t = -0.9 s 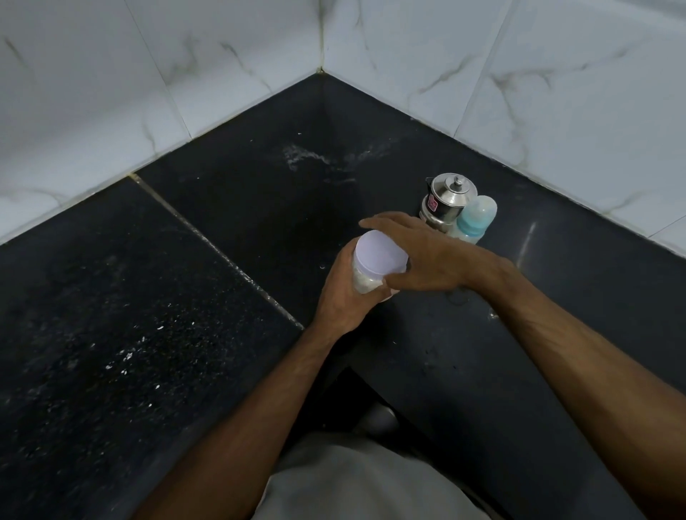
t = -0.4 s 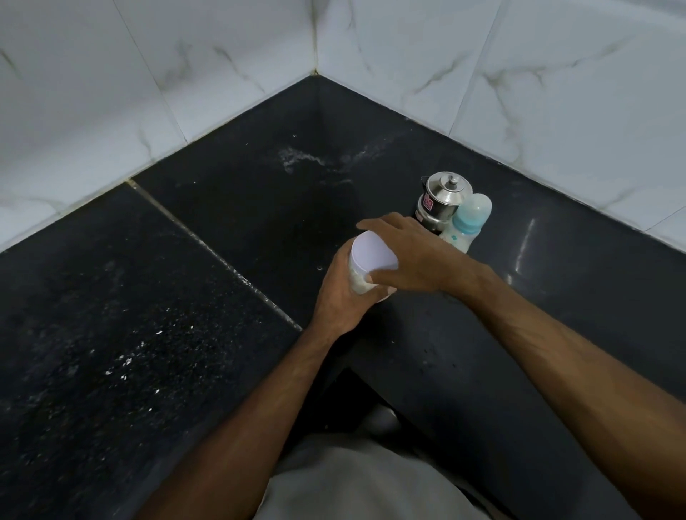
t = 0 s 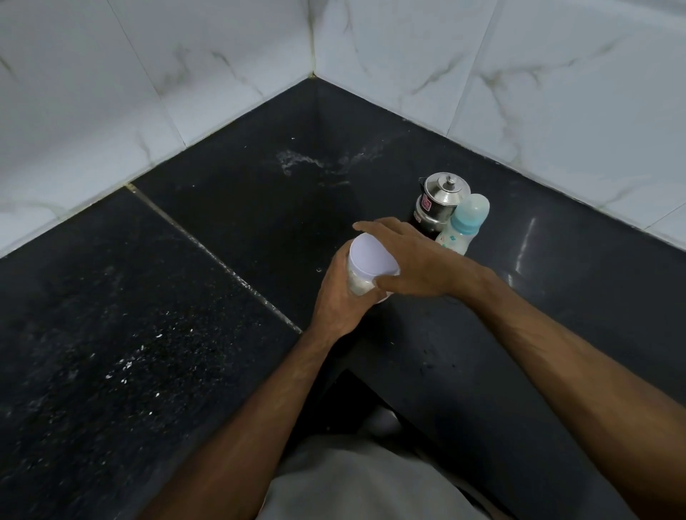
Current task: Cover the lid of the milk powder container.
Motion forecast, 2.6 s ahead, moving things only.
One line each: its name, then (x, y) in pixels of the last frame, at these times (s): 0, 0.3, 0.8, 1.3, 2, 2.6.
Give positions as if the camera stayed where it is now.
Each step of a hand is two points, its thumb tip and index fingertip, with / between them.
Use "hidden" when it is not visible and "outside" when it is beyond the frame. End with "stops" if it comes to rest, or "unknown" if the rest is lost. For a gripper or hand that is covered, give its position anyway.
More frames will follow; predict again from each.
right hand: (372, 283)/(358, 222) (373, 284)/(358, 221) (370, 281)/(359, 221) (364, 280)/(361, 223) (354, 279)/(363, 219) (353, 276)/(367, 220)

